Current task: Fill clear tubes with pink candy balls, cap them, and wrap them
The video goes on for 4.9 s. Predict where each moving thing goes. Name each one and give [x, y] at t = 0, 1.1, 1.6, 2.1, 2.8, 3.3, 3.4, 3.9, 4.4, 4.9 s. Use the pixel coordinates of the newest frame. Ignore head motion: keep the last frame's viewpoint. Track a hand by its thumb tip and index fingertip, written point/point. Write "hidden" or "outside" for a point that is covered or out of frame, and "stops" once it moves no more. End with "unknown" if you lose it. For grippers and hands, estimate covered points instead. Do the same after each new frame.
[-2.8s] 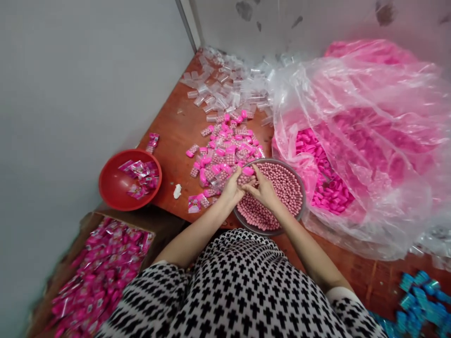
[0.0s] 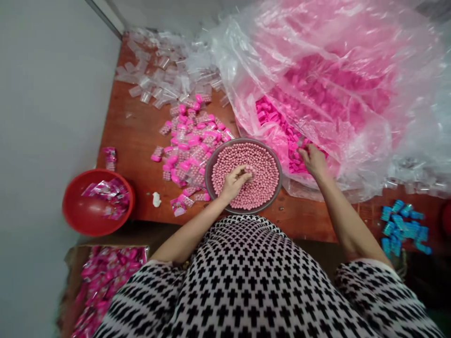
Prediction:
clear candy tube: [247, 173] [252, 189] [251, 191] [253, 189] [251, 191] [253, 192] [252, 190] [250, 193] [250, 198] [249, 194]
pink cap: hidden [260, 181] [257, 185] [260, 185] [258, 186] [256, 183] [254, 181] [256, 189] [256, 193] [251, 185]
left hand: [251, 175]/[252, 169] [253, 195]/[256, 186] [256, 196]/[259, 189] [257, 194]/[261, 191] [255, 193]/[256, 183] [255, 190]/[258, 189] [253, 188]/[257, 188] [254, 194]/[258, 186] [253, 198]/[258, 192] [254, 196]/[256, 193]
right hand: [300, 149]/[299, 150] [260, 191]/[258, 183] [260, 195]/[257, 191] [260, 199]/[257, 179] [254, 205]/[256, 181] [250, 195]/[254, 175] [249, 192]/[255, 173] [258, 194]/[253, 183] [258, 201]/[252, 189] [246, 199]/[251, 177]

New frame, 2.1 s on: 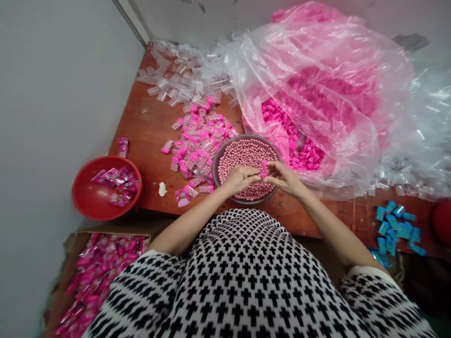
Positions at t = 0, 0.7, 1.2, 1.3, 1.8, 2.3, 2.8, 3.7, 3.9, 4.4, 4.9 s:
clear candy tube: [257, 175] [255, 175] [257, 176] [256, 175] [255, 176] [254, 181] [254, 178] [205, 152] [183, 126] hidden hidden
pink cap: [264, 169] [262, 169] [260, 168] [258, 167] [260, 172] [260, 175] [255, 169] [211, 146] [189, 121] hidden hidden
clear candy tube: hidden hidden hidden hidden hidden hidden hidden hidden hidden [159, 96] [208, 136]
left hand: [261, 178]/[264, 177] [259, 175]/[259, 169] [259, 173]/[262, 174] [258, 172]/[261, 174] [258, 177]/[262, 171] [257, 181]/[261, 176] [258, 177]/[260, 176] [208, 151]/[210, 148] [184, 125]/[187, 123] [173, 104]/[169, 100] [210, 141]/[211, 138]
right hand: [264, 180]/[261, 165] [258, 186]/[261, 164] [254, 179]/[258, 161] [253, 178]/[259, 160] [262, 175]/[258, 167] [262, 181]/[257, 172] [250, 184]/[255, 164] [213, 170]/[216, 141] [224, 161]/[223, 145] [226, 162]/[219, 151] [233, 164]/[229, 158]

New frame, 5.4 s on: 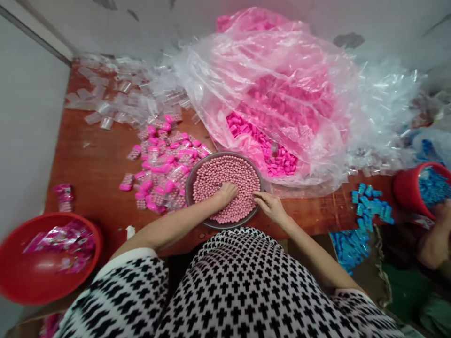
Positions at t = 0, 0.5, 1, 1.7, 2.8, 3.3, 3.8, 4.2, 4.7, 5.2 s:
clear candy tube: [235, 191] [237, 187] [235, 186] [238, 190] [240, 217] [242, 216] [234, 218] [236, 220] [239, 221] [239, 223]
pink cap: hidden hidden hidden [245, 185] [247, 215] [249, 215] [240, 212] [240, 213] [246, 217] [242, 214]
left hand: [233, 192]/[233, 198] [239, 191]/[240, 188] [236, 186]/[237, 183] [242, 195]/[243, 186] [243, 220]/[247, 212] [244, 218]/[248, 218] [238, 220]/[240, 210] [241, 221]/[243, 210] [239, 222]/[241, 213] [237, 219]/[240, 210]
right hand: [255, 200]/[251, 194] [276, 158]/[275, 153] [267, 142]/[264, 141] [250, 192]/[245, 181] [247, 226]/[251, 214] [247, 225]/[250, 219] [243, 222]/[234, 210] [246, 222]/[236, 208] [251, 220]/[241, 212] [239, 208]/[236, 208]

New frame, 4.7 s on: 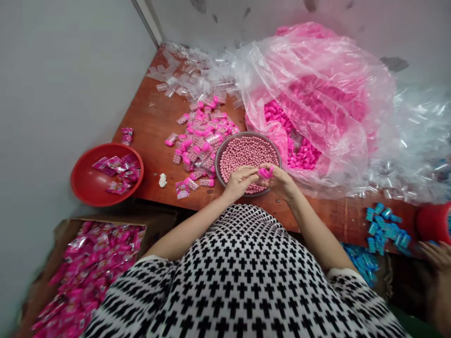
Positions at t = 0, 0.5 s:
right hand: [272, 171]/[262, 169] [260, 168]/[258, 169]

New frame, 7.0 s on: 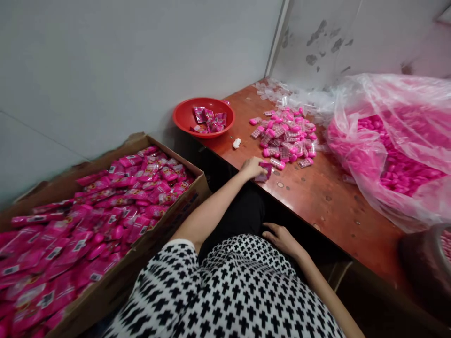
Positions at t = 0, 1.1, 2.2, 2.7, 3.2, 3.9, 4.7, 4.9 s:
pink printed wrapper: [264, 172] [279, 172] [283, 172] [269, 175] [254, 173] [264, 167] [272, 164] [274, 164]
filled candy tube with pink cap: [278, 163] [278, 163] [278, 163] [278, 163] [274, 156] [272, 185] stops
left hand: [267, 172]/[265, 168] [240, 142]/[237, 141] [279, 181]/[279, 172] [270, 176]/[267, 181] [257, 168]/[254, 176] [265, 165]/[262, 171] [277, 172]/[271, 178] [278, 174]/[272, 181]
right hand: [262, 231]/[260, 223] [281, 188]/[276, 186] [286, 173]/[285, 168] [270, 169]/[269, 167] [270, 160]/[269, 164] [272, 185]/[269, 190] [272, 185]/[270, 189] [276, 182]/[270, 188]

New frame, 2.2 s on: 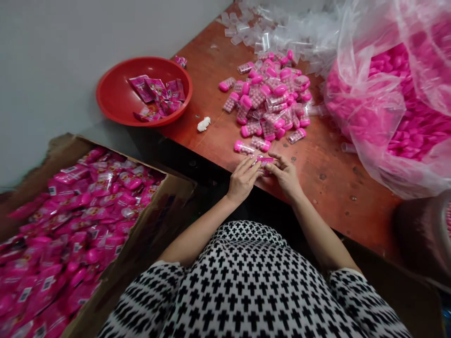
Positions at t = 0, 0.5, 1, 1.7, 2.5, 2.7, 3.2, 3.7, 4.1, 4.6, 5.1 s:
pink printed wrapper: [264, 164] [243, 175] [225, 174] [237, 164] [246, 159] [248, 160] [248, 159] [253, 161] [254, 163] [251, 161] [261, 168]
filled candy tube with pink cap: [244, 147] [244, 147] [253, 140] [252, 182] [255, 179] [254, 183] [256, 181] [256, 180] [253, 184] [254, 182] [254, 186]
left hand: [261, 173]/[261, 161] [247, 173]/[246, 176] [229, 165]/[229, 171] [239, 159]/[237, 164] [255, 168]/[250, 173] [256, 169]/[251, 177] [257, 167]/[253, 175] [258, 172]/[256, 180] [254, 169]/[254, 177] [256, 170]/[255, 179] [261, 177]/[260, 184]
right hand: [268, 164]/[269, 154] [249, 159]/[248, 155] [248, 148]/[249, 150] [250, 184]/[249, 187] [252, 182]/[251, 184] [255, 180]/[250, 185] [253, 180]/[252, 185] [254, 180]/[253, 184] [255, 183]/[250, 183] [258, 187]/[256, 183] [269, 159]/[267, 162]

